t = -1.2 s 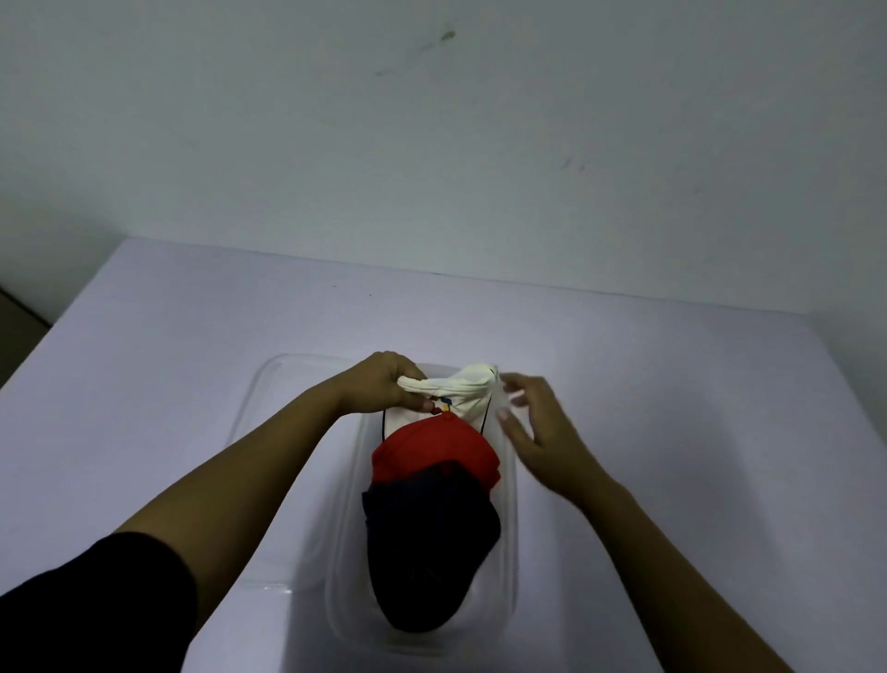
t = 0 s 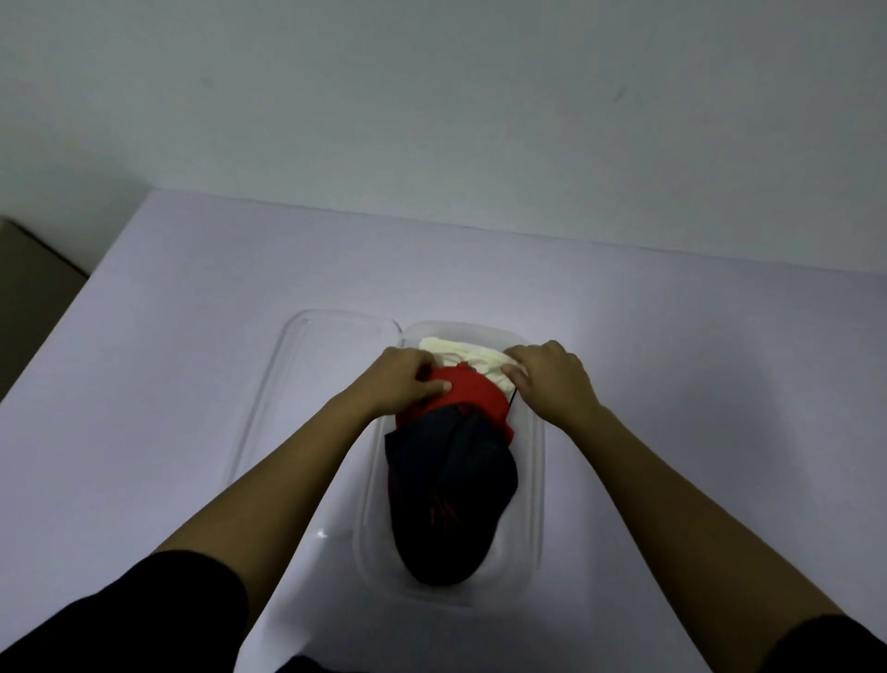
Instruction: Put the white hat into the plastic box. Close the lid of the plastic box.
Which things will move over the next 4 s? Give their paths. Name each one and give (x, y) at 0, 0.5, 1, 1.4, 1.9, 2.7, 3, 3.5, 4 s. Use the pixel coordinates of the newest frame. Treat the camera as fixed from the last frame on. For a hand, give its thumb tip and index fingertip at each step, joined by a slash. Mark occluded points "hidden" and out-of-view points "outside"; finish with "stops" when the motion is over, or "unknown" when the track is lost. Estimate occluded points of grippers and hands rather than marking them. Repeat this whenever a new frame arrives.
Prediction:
clear plastic lid: (313, 420) (316, 419) (305, 442) (327, 381) (461, 480) (455, 465) stops
left hand: (451, 382)/(438, 370) (310, 459)/(215, 450) (248, 428)/(199, 421) (244, 414)/(204, 360) (405, 451)/(378, 416) (392, 446)/(380, 405) (390, 451)/(376, 410) (393, 455)/(381, 413) (406, 509)/(365, 456)
right hand: (505, 360)/(506, 349) (525, 486)/(555, 459) (517, 509)/(537, 476) (522, 426)/(520, 392) (531, 446)/(561, 417) (512, 444)/(541, 420) (510, 447)/(539, 421) (522, 441)/(537, 427) (497, 525)/(537, 480)

